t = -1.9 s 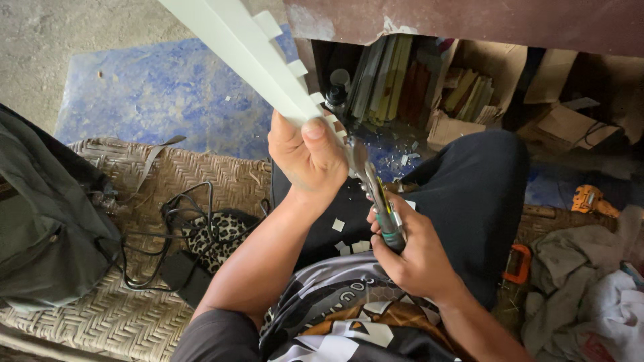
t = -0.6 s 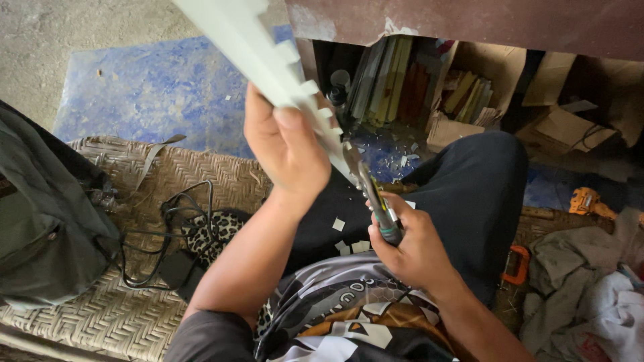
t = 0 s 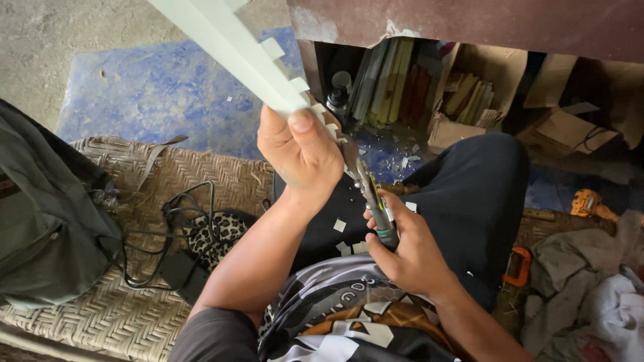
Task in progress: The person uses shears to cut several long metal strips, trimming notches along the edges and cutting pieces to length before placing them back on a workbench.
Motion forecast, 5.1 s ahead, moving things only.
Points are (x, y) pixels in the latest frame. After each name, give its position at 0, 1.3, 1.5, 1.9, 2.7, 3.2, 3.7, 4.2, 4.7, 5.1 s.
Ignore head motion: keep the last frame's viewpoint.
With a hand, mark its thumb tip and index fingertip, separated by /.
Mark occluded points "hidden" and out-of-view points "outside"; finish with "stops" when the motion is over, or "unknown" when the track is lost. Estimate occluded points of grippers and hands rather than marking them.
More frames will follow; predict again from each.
notched pale metal strip: (274, 80) (277, 84) (279, 85) (283, 86) (271, 81) (272, 85) (272, 87) (252, 53) (269, 73) (272, 75)
green-handled tin snips: (372, 196) (372, 191) (372, 192) (371, 190) (374, 191) (371, 195) (371, 195) (373, 177) stops
left hand: (296, 114)/(307, 94) (317, 124)/(321, 108) (318, 126)/(323, 109) (322, 127)/(324, 110) (288, 110)/(304, 97) (296, 115)/(309, 94) (300, 121)/(311, 104) (262, 67)/(288, 64) (292, 109)/(311, 76) (298, 106)/(317, 84)
right hand: (369, 236)/(367, 197) (369, 236)/(366, 202) (369, 238)/(366, 200) (369, 232)/(367, 198) (370, 234)/(366, 200) (367, 238)/(369, 193) (365, 229)/(362, 198) (368, 214)/(368, 190) (370, 223)/(370, 181) (370, 222)/(373, 179)

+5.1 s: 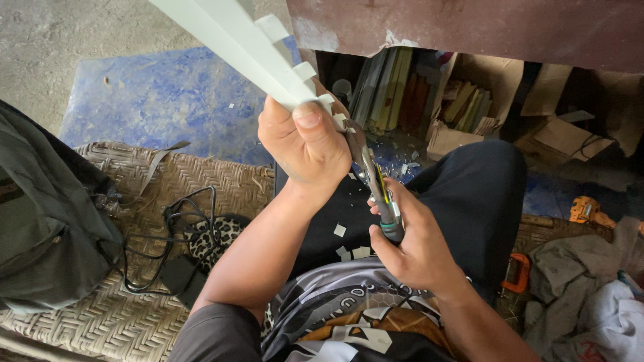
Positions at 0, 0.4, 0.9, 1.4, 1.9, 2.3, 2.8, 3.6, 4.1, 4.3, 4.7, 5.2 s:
notched pale metal strip: (282, 80) (284, 77) (279, 79) (282, 84) (265, 81) (265, 82) (271, 85) (272, 90) (269, 89) (280, 93) (283, 96) (284, 98)
left hand: (308, 111)/(324, 90) (307, 104)/(320, 82) (322, 115)/(330, 105) (325, 121)/(333, 110) (284, 97)/(301, 89) (291, 109)/(306, 98) (298, 115)/(311, 102) (302, 117)/(315, 109) (297, 118)/(311, 107) (307, 118)/(318, 104) (311, 119)/(321, 107) (311, 120)/(322, 110)
right hand: (371, 227)/(375, 185) (372, 218)/(373, 193) (375, 231)/(372, 184) (374, 222)/(372, 191) (370, 218)/(371, 199) (374, 229)/(372, 190) (371, 235)/(369, 196) (368, 234)/(367, 194) (369, 227)/(367, 199) (369, 234)/(371, 186) (371, 237)/(367, 191) (370, 242)/(367, 192)

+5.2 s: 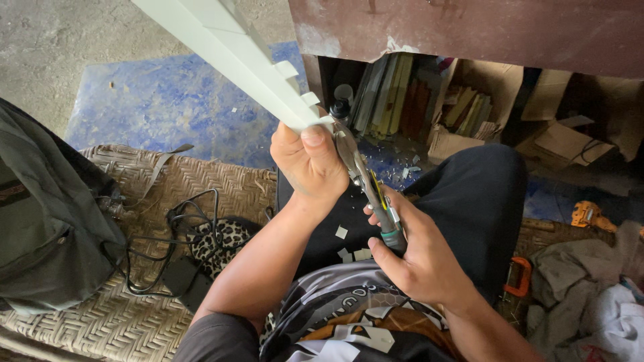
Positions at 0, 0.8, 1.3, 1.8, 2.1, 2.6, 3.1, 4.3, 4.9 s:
notched pale metal strip: (288, 103) (276, 66) (290, 89) (300, 98) (301, 99) (308, 107) (315, 113) (304, 105) (308, 100)
left hand: (314, 125)/(325, 114) (278, 84)/(302, 73) (300, 104)/(316, 94) (313, 107)/(326, 101) (314, 107)/(326, 103) (321, 116)/(331, 109) (332, 119)/(340, 118) (291, 112)/(309, 103) (310, 111)/(323, 107)
right hand: (373, 244)/(370, 195) (374, 220)/(371, 196) (374, 228)/(375, 180) (372, 225)/(374, 183) (372, 220)/(373, 188) (376, 230)/(372, 194) (373, 234)/(371, 190) (374, 223)/(372, 202) (376, 233)/(375, 194)

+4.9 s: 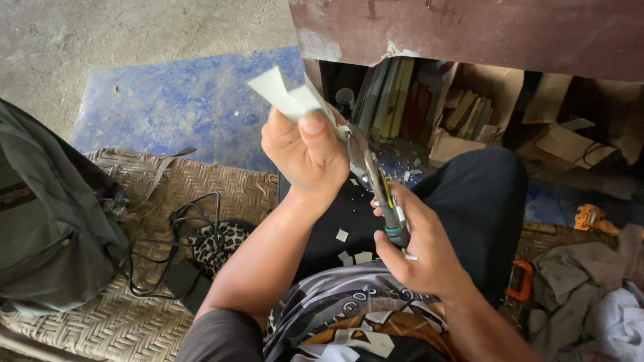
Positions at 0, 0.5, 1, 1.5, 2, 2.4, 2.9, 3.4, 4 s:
notched pale metal strip: (310, 106) (315, 113) (316, 110) (328, 105) outside (427, 57) (347, 173) (262, 147) (369, 129)
green-handled tin snips: (382, 193) (377, 191) (376, 188) (390, 177) (419, 188) (476, 199) (443, 202) (429, 199) (431, 197)
left hand: (312, 116)/(325, 112) (321, 120)/(328, 112) (320, 117)/(328, 116) (320, 99)/(327, 87) outside (491, 67)/outside (417, 145)/(436, 127) (399, 143)/(409, 94) (394, 151)/(395, 113)
right hand: (377, 235)/(376, 196) (372, 234)/(371, 192) (371, 227)/(373, 188) (378, 219)/(374, 194) (409, 207)/(399, 197) (443, 227)/(444, 204) (435, 241)/(431, 210) (422, 238)/(413, 223) (420, 237)/(410, 218)

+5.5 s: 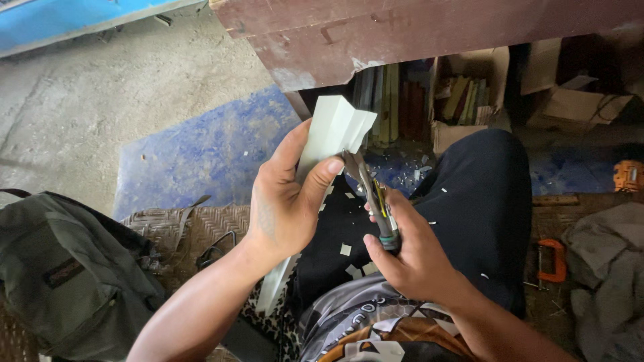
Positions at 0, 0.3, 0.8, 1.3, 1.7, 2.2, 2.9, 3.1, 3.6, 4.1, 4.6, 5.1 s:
notched pale metal strip: (312, 176) (312, 173) (311, 174) (309, 175) (307, 177) (305, 177) (299, 181) (283, 168) (293, 177) (219, 169) (227, 162) (257, 191)
green-handled tin snips: (375, 203) (376, 207) (377, 213) (377, 214) (378, 216) (378, 215) (378, 208) (384, 206) (401, 199) (400, 198) (406, 190) (370, 185)
left hand: (339, 161)/(326, 122) (339, 170)/(326, 125) (336, 177)/(322, 130) (333, 179)/(321, 133) (335, 182)/(322, 138) (333, 182)/(319, 139) (327, 174)/(308, 126) (314, 161)/(292, 114) (321, 176)/(319, 137) (301, 119)/(294, 82) (255, 87)/(243, 62) (299, 149)/(304, 99)
right hand: (369, 240)/(370, 198) (372, 246)/(370, 200) (377, 251)/(370, 185) (376, 244)/(368, 193) (378, 251)/(370, 206) (376, 244)/(371, 218) (375, 244)/(370, 221) (382, 255)/(373, 214) (400, 244)/(390, 213) (423, 242)/(387, 212) (398, 226)/(396, 201) (369, 227)/(366, 186)

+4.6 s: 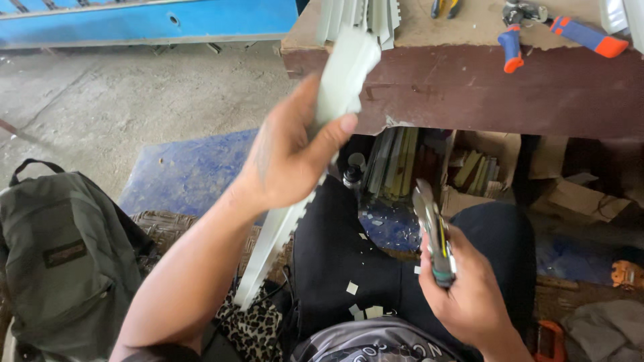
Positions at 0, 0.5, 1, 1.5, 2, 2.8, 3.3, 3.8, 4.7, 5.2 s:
notched pale metal strip: (307, 171) (327, 199) (347, 198) (350, 199) (342, 197) (330, 197) (304, 221) (344, 237) (269, 133) (292, 80)
green-handled tin snips: (434, 233) (410, 219) (410, 222) (412, 222) (421, 223) hidden hidden hidden hidden (403, 308)
blue and orange tin snips: (543, 30) (543, 30) (543, 30) (543, 30) (543, 30) (543, 30) (543, 30) (543, 30) (543, 30) (483, 8)
left hand: (351, 119)/(342, 99) (374, 172)/(381, 137) (384, 178)/(390, 138) (384, 179)/(390, 144) (379, 167)/(386, 134) (385, 182)/(393, 155) (408, 265)/(423, 255) (371, 241)/(358, 224) (316, 215)/(303, 195) (295, 135)/(293, 79)
right hand: (421, 263)/(422, 241) (399, 256)/(404, 220) (395, 257)/(404, 221) (395, 253)/(401, 224) (398, 261)/(401, 231) (395, 273)/(410, 241) unknown

